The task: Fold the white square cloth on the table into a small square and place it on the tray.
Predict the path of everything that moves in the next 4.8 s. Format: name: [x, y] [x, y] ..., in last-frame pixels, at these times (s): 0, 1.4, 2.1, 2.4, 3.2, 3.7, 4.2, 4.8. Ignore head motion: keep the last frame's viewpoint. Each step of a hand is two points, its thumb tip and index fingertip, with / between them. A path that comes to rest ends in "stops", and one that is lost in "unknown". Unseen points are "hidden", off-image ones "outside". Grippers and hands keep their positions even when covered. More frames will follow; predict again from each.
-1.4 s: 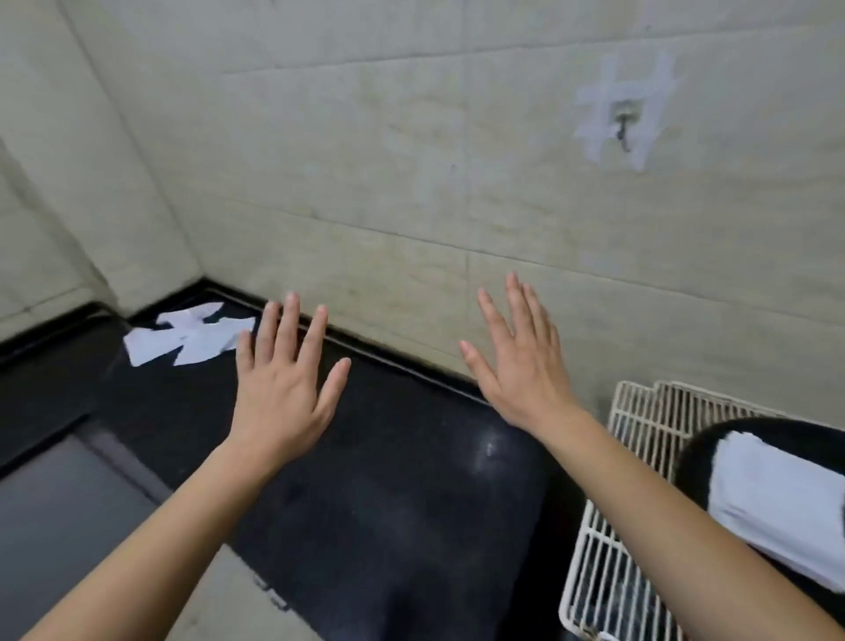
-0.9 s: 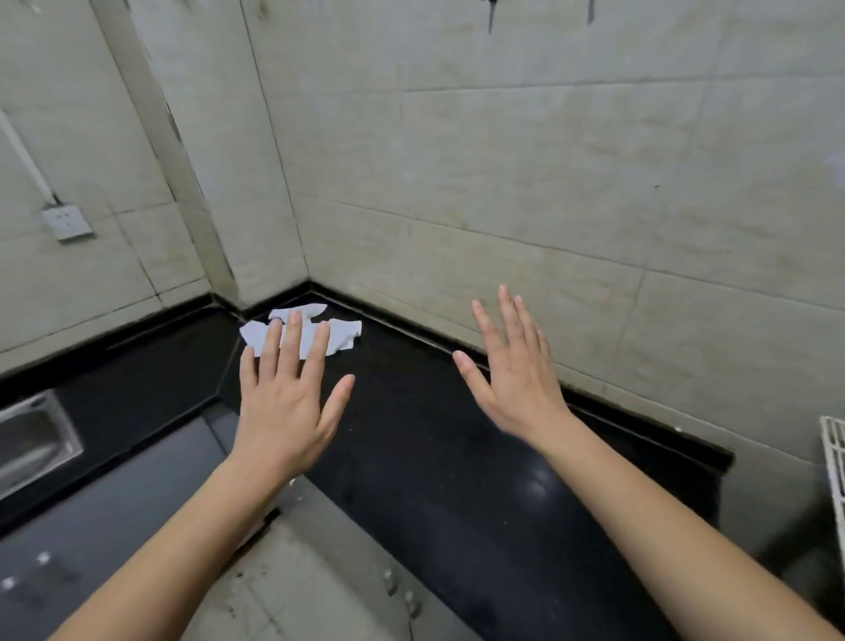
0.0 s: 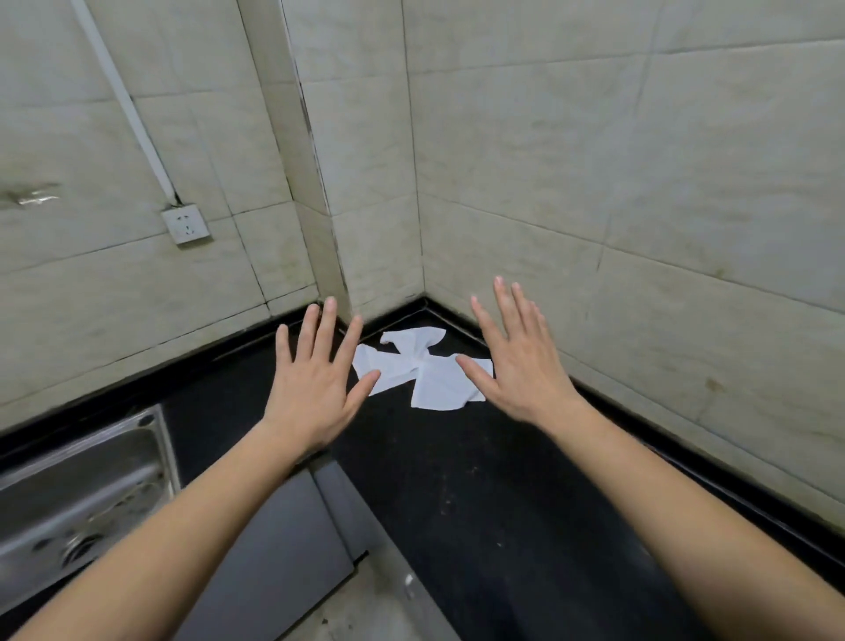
white square cloth: [383, 366] [360, 371] [314, 365] [272, 338] [306, 345] [308, 338] [319, 311] [326, 401]
left hand: [372, 370]/[350, 320] [341, 410]/[336, 405] [288, 347]/[286, 345] [277, 311]/[274, 308] [281, 305]/[281, 296] [281, 301]/[281, 302] [279, 291]/[279, 292] [279, 439]/[284, 436]
right hand: [464, 354]/[481, 298] [387, 400]/[388, 385] [356, 339]/[366, 347] [310, 346]/[325, 316] [311, 345]/[303, 333] [320, 323]/[329, 329] [347, 287]/[349, 287] [358, 426]/[357, 428]

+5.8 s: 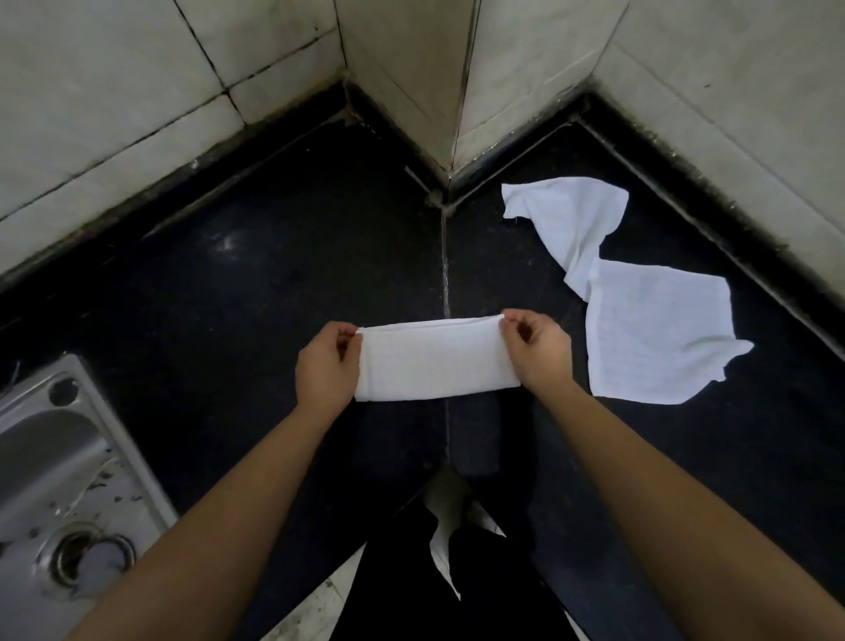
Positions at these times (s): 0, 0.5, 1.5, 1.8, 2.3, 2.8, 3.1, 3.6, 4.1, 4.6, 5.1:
white square cloth: [433, 358] [429, 356] [425, 357] [424, 356] [429, 359] [439, 356] [440, 357] [442, 356] [425, 357] [389, 359] [380, 364]
left hand: [356, 338]/[354, 331] [350, 337]/[349, 332] [353, 338]/[350, 335] [352, 323]/[343, 307] [402, 353]/[386, 315] [402, 352]/[387, 314] [401, 352]/[388, 313] [400, 352]/[388, 313] [331, 343]/[318, 305] [311, 359]/[303, 329] [339, 360]/[329, 319]
right hand: [507, 320]/[503, 313] [505, 321]/[504, 309] [504, 305]/[505, 286] [498, 306]/[500, 285] [497, 307]/[498, 286] [506, 328]/[531, 317] [492, 351]/[500, 366] [490, 329]/[494, 341] [486, 323]/[488, 317] [354, 360]/[361, 344] [397, 354]/[401, 321]

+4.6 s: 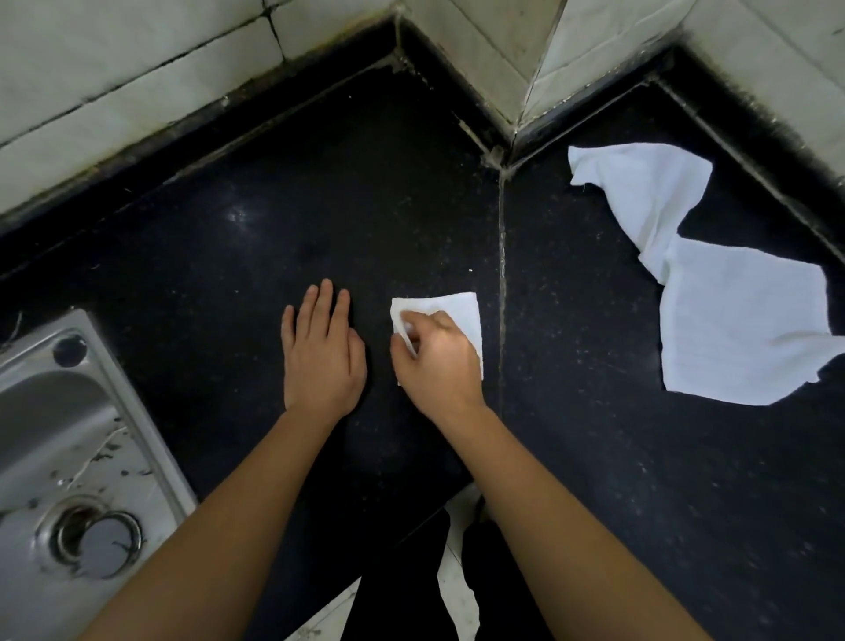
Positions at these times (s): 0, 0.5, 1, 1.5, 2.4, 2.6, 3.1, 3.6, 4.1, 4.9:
white square cloth: [438, 336] [430, 339] [435, 341] [442, 340] [490, 314] [490, 362] [665, 426] hidden hidden hidden
left hand: [350, 330]/[340, 296] [383, 332]/[372, 286] [417, 345]/[406, 295] [418, 344]/[406, 295] [414, 277]/[422, 309] [451, 339]/[449, 331] [651, 381]/[646, 372] unknown
right hand: [399, 333]/[405, 316] [451, 329]/[456, 292] [443, 344]/[466, 294] [473, 323]/[496, 310] [530, 316]/[515, 286] [541, 356]/[527, 323] [744, 462]/[728, 403] unknown

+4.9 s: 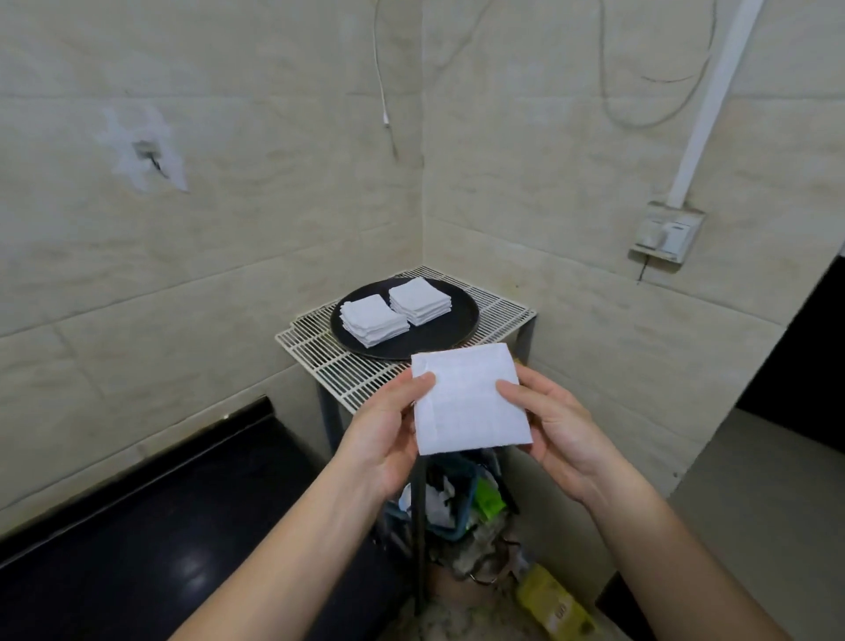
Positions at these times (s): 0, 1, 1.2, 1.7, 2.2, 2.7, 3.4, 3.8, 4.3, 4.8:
white square cloth: [470, 399] [402, 304] [383, 300] [371, 309] [372, 305] [375, 305] [375, 305] [375, 305] [375, 305] hidden
left hand: [434, 384]/[443, 369] [385, 295]/[369, 299] [363, 300]/[350, 296] [350, 313]/[339, 306] [354, 317]/[335, 318] [375, 333]/[363, 319] [370, 330]/[347, 317] [342, 408]/[288, 409] outside unknown
right hand: [497, 385]/[488, 362] [421, 292]/[412, 288] [405, 286]/[395, 279] [395, 299]/[385, 291] [397, 303]/[389, 287] [405, 321]/[393, 298] [412, 308]/[402, 289] [383, 365]/[366, 340] [235, 525]/[205, 474] outside

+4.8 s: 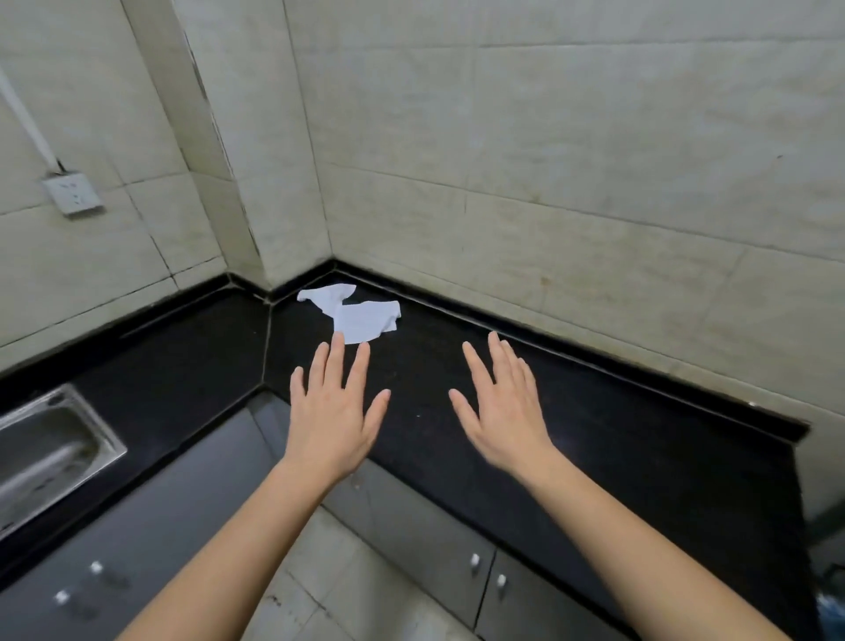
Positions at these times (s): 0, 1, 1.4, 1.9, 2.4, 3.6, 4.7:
white square cloth: [366, 320] [366, 320] [366, 320] [364, 325] [351, 332] [327, 315] [325, 372]
left hand: [383, 391]/[357, 354] [306, 300]/[301, 279] [315, 312]/[321, 294] [324, 359]/[331, 351] [310, 341]/[309, 341] [277, 314]/[279, 309] [285, 351]/[286, 349]
right hand: [456, 390]/[472, 343] [359, 297]/[367, 274] [355, 325]/[368, 306] [366, 342]/[370, 330] [357, 331]/[356, 337] [347, 317]/[346, 313] [354, 347]/[355, 348]

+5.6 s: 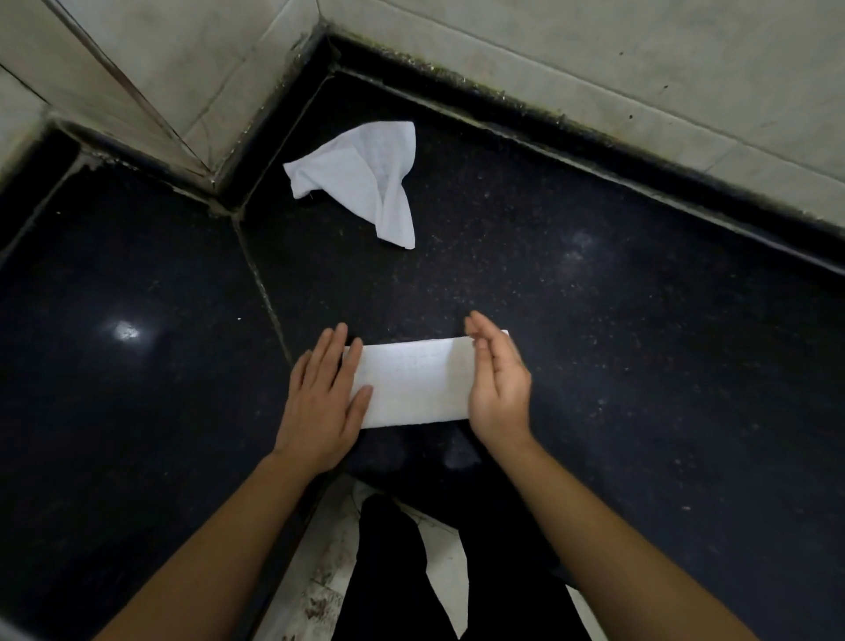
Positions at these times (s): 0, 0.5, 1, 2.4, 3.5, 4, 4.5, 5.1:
white square cloth: [416, 381] [420, 381] [428, 380] [438, 379] [371, 386] [382, 385] [388, 384] [396, 374]
left hand: [364, 383]/[353, 340] [358, 386]/[349, 345] [416, 380]/[408, 336] [392, 389]/[381, 342] [306, 359]/[308, 334] [354, 364]/[337, 328] [355, 363]/[341, 328] [326, 350]/[321, 326]
right hand: [483, 343]/[474, 317] [498, 331]/[495, 307] [499, 332]/[495, 308] [494, 361]/[509, 367] [365, 365]/[368, 356] [384, 393]/[404, 343] [418, 368]/[439, 347] [408, 346]/[416, 352]

